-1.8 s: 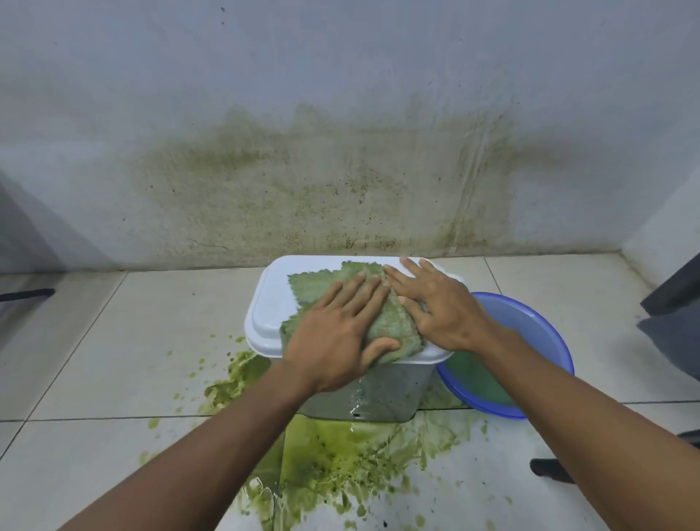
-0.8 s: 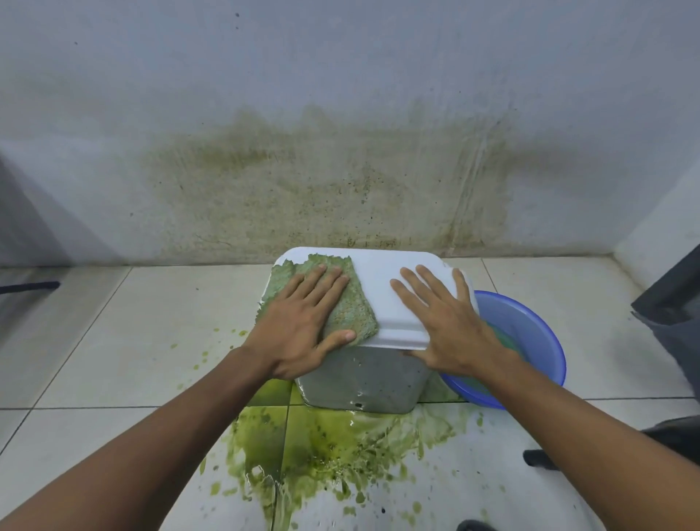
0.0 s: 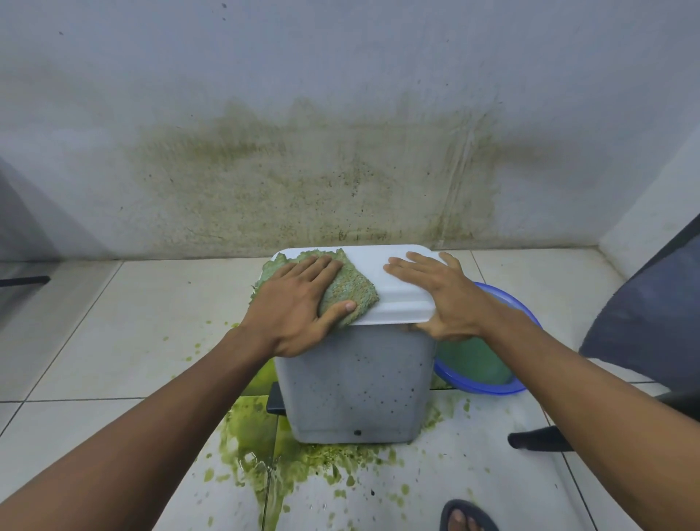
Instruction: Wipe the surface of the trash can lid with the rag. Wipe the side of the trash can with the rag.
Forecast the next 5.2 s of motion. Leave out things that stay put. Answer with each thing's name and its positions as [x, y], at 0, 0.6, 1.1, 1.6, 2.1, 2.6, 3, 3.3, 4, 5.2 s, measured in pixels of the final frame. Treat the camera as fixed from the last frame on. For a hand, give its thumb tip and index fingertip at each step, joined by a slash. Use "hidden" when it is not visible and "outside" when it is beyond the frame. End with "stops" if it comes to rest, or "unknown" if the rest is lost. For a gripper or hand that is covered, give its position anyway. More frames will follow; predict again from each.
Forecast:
green cleaning rag: [319, 287] [327, 269] [337, 253] [338, 247] [329, 300] [338, 324] [340, 315] [329, 324] [326, 316] [377, 321]
gray pedal trash can with white lid: [354, 346] [353, 337] [354, 329] [353, 324] [351, 320] stops
left hand: [349, 298]/[337, 257] [348, 272]/[336, 250] [348, 251]/[333, 241] [345, 251]/[328, 235] [344, 336]/[339, 302] [370, 342]/[364, 308] [380, 324]/[361, 287] [353, 330]/[331, 296] [357, 317]/[333, 285] [418, 338]/[419, 301]
right hand: [403, 324]/[389, 262] [395, 306]/[384, 248] [393, 285]/[380, 236] [384, 278]/[380, 232] [372, 241]/[378, 231] [370, 247]/[377, 230] [370, 253]/[378, 232] [365, 254]/[373, 234] [366, 250]/[374, 235] [382, 269]/[380, 233]

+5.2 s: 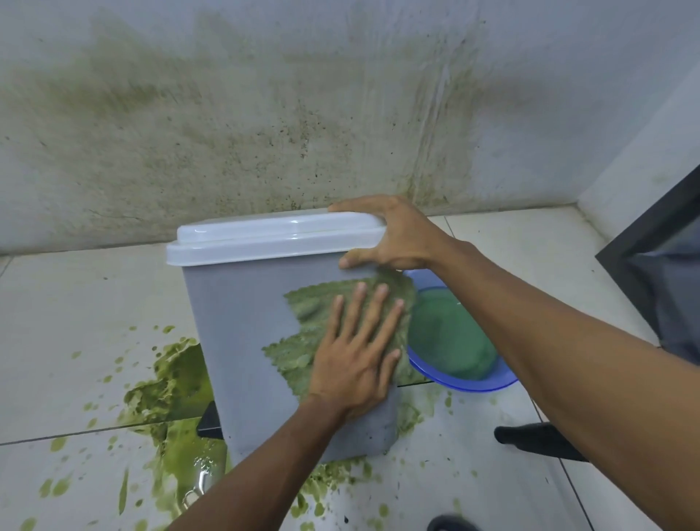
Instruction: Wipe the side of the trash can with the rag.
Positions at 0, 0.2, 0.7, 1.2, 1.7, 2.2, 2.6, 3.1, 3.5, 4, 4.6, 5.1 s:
green cleaning rag: [337, 326] [334, 358] [342, 366] [328, 361] [327, 384] [315, 389] [347, 396] [317, 373] [309, 426] [278, 403] [302, 429] [333, 415]
left hand: [392, 343]/[390, 296] [384, 387]/[393, 343] [392, 391]/[403, 349] [381, 379]/[385, 333] [370, 404]/[378, 351] [351, 402]/[359, 356] [381, 417]/[410, 381] [352, 383]/[359, 342] [333, 436]/[350, 396] [288, 402]/[252, 368] [320, 436]/[335, 397] [372, 423]/[387, 388]

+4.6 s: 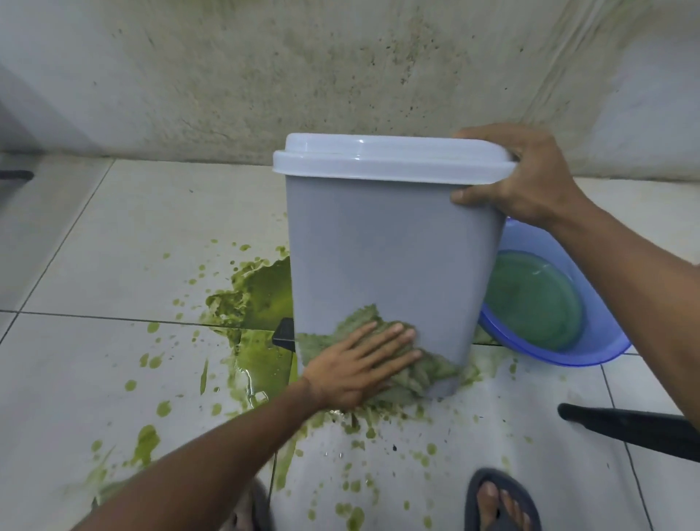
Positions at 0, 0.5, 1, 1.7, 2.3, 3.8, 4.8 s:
green cleaning rag: [372, 359] [403, 352] [416, 365] [420, 302] [386, 250] [325, 284] [249, 199]
left hand: [388, 369]/[409, 336] [441, 369]/[466, 338] [427, 393]/[467, 375] [464, 322]/[479, 281] [420, 253]/[413, 205] [356, 300]/[363, 256] [218, 172]/[266, 167]
right hand: [453, 198]/[455, 139] [454, 199]/[453, 141] [454, 197]/[453, 138] [452, 195]/[453, 137] [452, 176]/[456, 136] [453, 167]/[456, 137] [461, 196]/[462, 156]

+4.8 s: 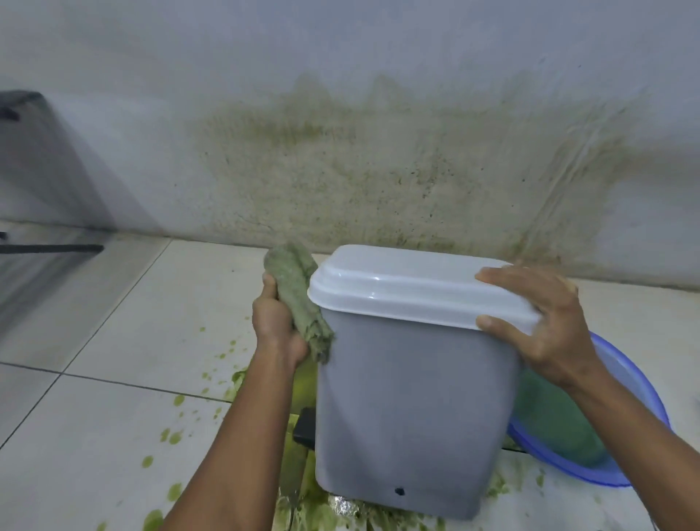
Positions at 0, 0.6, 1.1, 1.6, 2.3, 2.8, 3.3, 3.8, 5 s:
green cleaning rag: [297, 296] [436, 305] [393, 318] [425, 295] [450, 362] [451, 318] [461, 202] [454, 251] [438, 358]
gray pedal trash can with white lid: [416, 378] [429, 420] [430, 409] [427, 383] [446, 397] [444, 376] [444, 347] [449, 315] [448, 296]
left hand: [276, 273]/[314, 270] [453, 318]/[466, 279] [393, 341]/[381, 295] [429, 297]/[418, 268] [434, 403]/[459, 353] [438, 337]/[439, 294] [464, 193]/[463, 188] [459, 294]/[464, 254] [434, 387]/[471, 380]
right hand: [480, 313]/[479, 278] [483, 387]/[498, 358] [496, 344]/[478, 321] [446, 337]/[462, 300] [456, 467]/[505, 339] [476, 418]/[470, 337] [480, 258]/[484, 217] [472, 197]/[479, 182] [476, 189]/[482, 180]

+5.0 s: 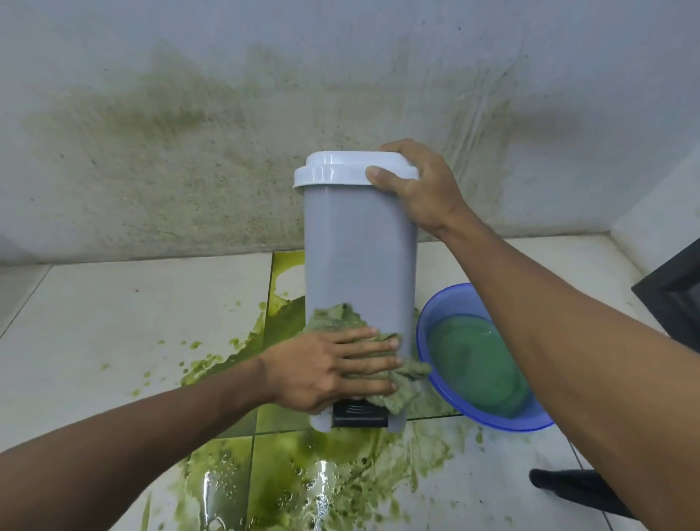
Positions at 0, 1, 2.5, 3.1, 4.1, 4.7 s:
green cleaning rag: [361, 353] [355, 248] [329, 309] [368, 295] [368, 383] [349, 247]
left hand: [360, 384]/[396, 368] [347, 267]/[361, 235] [324, 349]/[318, 307] [365, 322]/[390, 291] [357, 398]/[385, 373] [332, 286]/[367, 243]

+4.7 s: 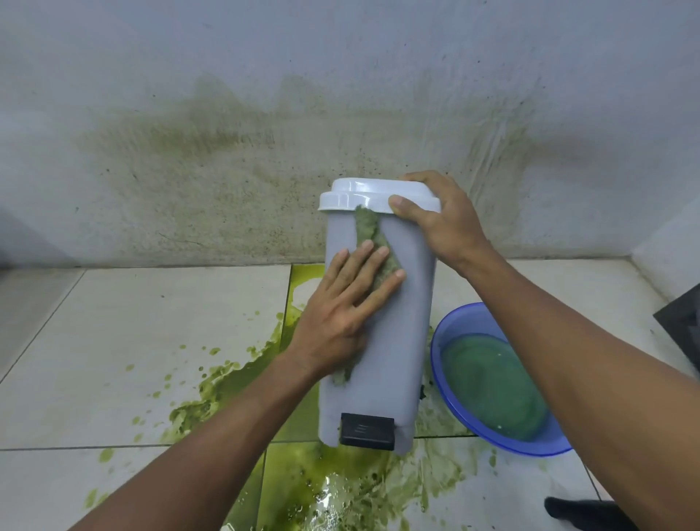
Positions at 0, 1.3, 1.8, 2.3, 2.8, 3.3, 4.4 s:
green cleaning rag: [371, 263] [362, 377] [339, 362] [331, 387] [347, 272] [341, 311] [372, 269]
gray pedal trash can with white lid: [376, 312] [376, 307] [376, 305] [379, 306] [380, 307] [376, 333] [416, 370]
left hand: [353, 299]/[388, 260] [348, 415]/[396, 407] [324, 401]/[353, 373] [331, 423]/[335, 383] [345, 296]/[347, 258] [302, 267]/[307, 253] [437, 253]/[427, 265]
right hand: [393, 198]/[399, 186] [395, 201]/[403, 189] [398, 195]/[407, 184] [398, 194]/[405, 183] [398, 194]/[405, 182] [397, 222]/[404, 201] [497, 379]/[472, 330]

